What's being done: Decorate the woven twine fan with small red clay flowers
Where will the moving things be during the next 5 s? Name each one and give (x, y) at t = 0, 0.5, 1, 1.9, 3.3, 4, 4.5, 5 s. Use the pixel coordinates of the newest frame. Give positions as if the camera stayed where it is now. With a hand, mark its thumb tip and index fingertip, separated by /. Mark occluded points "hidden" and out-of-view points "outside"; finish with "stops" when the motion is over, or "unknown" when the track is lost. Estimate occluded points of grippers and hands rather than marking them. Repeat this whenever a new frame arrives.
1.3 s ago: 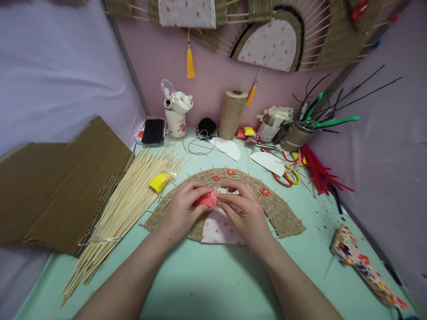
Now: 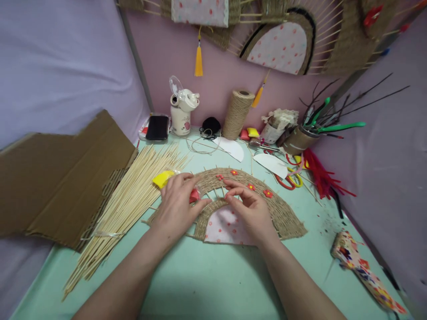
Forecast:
red clay packet: (194, 195) (185, 194) (185, 194) (201, 195) (181, 193) stops
small red clay piece: (225, 196) (217, 204) hidden hidden (221, 197) (219, 205) (234, 194) (228, 196)
left hand: (207, 198)/(202, 180) (222, 197)/(218, 205) (195, 180)/(193, 175) (202, 198)/(206, 188) (205, 185)/(213, 186) (219, 200)/(218, 193) (219, 197)/(215, 190) (217, 195)/(212, 187)
right hand: (227, 195)/(227, 198) (222, 205)/(213, 199) (228, 196)/(222, 195) (220, 197)/(213, 195) (226, 198)/(222, 198) (221, 204)/(226, 202) (237, 193)/(234, 195) (231, 196)/(229, 200)

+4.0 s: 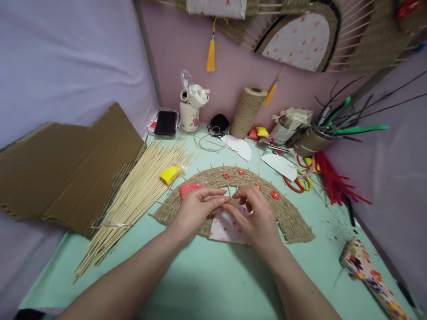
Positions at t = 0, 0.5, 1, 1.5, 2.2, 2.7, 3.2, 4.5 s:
small red clay piece: (225, 204) (242, 193) (236, 195) (220, 202) hidden hidden hidden (222, 176)
left hand: (226, 198)/(225, 191) (226, 196)/(223, 187) (224, 193)/(220, 185) (220, 191)/(223, 186) (185, 172)/(212, 171) (180, 170)/(211, 169) (184, 169)/(215, 172) (192, 176)/(204, 182)
right hand: (228, 202)/(234, 201) (245, 193)/(242, 195) (239, 195)/(237, 198) (222, 206)/(221, 195) (200, 228)/(199, 199) (200, 235)/(197, 204) (201, 238)/(196, 202) (224, 174)/(223, 175)

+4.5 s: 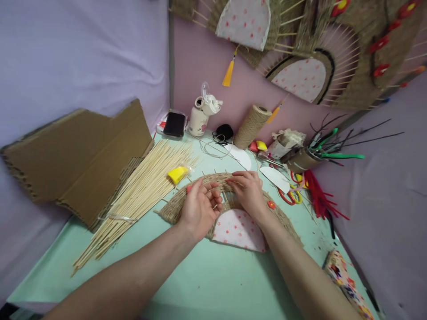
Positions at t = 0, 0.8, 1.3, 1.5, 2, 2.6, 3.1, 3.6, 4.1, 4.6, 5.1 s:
left hand: (203, 177)/(215, 184) (207, 179)/(218, 184) (208, 179)/(219, 185) (208, 180)/(218, 186) stops
right hand: (230, 179)/(228, 180) (227, 180)/(227, 182) (231, 182)/(228, 180) (236, 186)/(230, 181) (235, 190)/(230, 185) (233, 187)/(227, 181) (236, 187)/(230, 180) (234, 184)/(229, 178) (235, 184)/(231, 178) (234, 189)/(230, 182) (234, 189)/(230, 182)

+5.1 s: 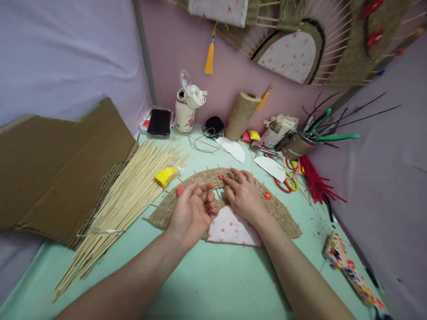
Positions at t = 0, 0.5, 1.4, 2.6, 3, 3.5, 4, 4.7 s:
left hand: (200, 181)/(210, 186) (201, 182)/(211, 186) (200, 181)/(211, 186) (223, 174)/(226, 161) (219, 175)/(223, 160) (219, 173)/(223, 161) (219, 174)/(224, 162) (177, 181)/(168, 168)
right hand: (228, 185)/(223, 178) (228, 183)/(224, 175) (223, 184)/(221, 176) (232, 180)/(225, 175) (231, 180)/(225, 176) (230, 180)/(224, 173) (230, 180)/(224, 173) (245, 175)/(237, 170)

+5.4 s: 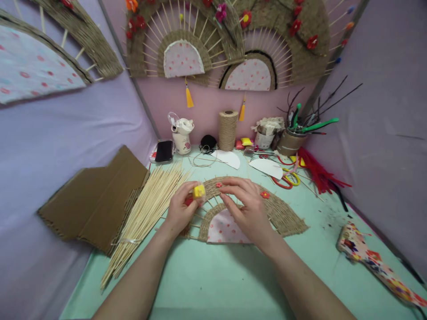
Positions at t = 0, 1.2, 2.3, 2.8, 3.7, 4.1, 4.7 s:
yellow clay packet: (199, 191) (213, 203) (204, 197) (185, 192) stops
small yellow clay piece: hidden hidden (231, 202) (222, 203) (208, 203) hidden hidden
left hand: (201, 196)/(201, 185) (212, 205)/(218, 196) (204, 198)/(206, 188) (211, 199)/(213, 200) (216, 202)/(210, 201) (213, 198)/(212, 197) (205, 200)/(208, 189)
right hand: (224, 194)/(218, 192) (230, 200)/(221, 200) (233, 202)/(231, 203) (226, 203)/(222, 203) (225, 205)/(220, 199) (224, 203)/(217, 201) (223, 209)/(215, 206)

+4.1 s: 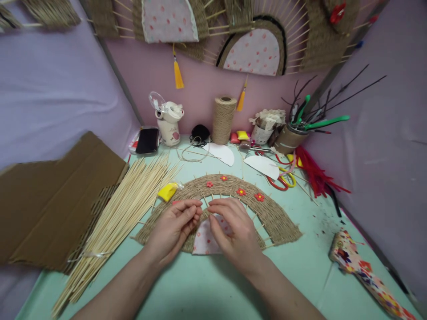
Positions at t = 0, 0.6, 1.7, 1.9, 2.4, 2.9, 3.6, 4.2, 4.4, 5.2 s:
left hand: (200, 207)/(199, 204) (190, 206)/(194, 193) (170, 192)/(202, 188) (170, 193)/(201, 189) (172, 193)/(204, 190) (173, 194)/(203, 191) (178, 197)/(208, 196) (185, 199)/(213, 204) (186, 200)/(214, 206) (192, 203)/(214, 205)
right hand: (214, 215)/(205, 213) (212, 221)/(202, 219) (193, 230)/(188, 207) (187, 239)/(183, 210) (185, 243)/(184, 208) (190, 236)/(192, 201) (205, 216)/(199, 216) (207, 182)/(207, 184) (207, 182)/(207, 184) (218, 188)/(209, 179)

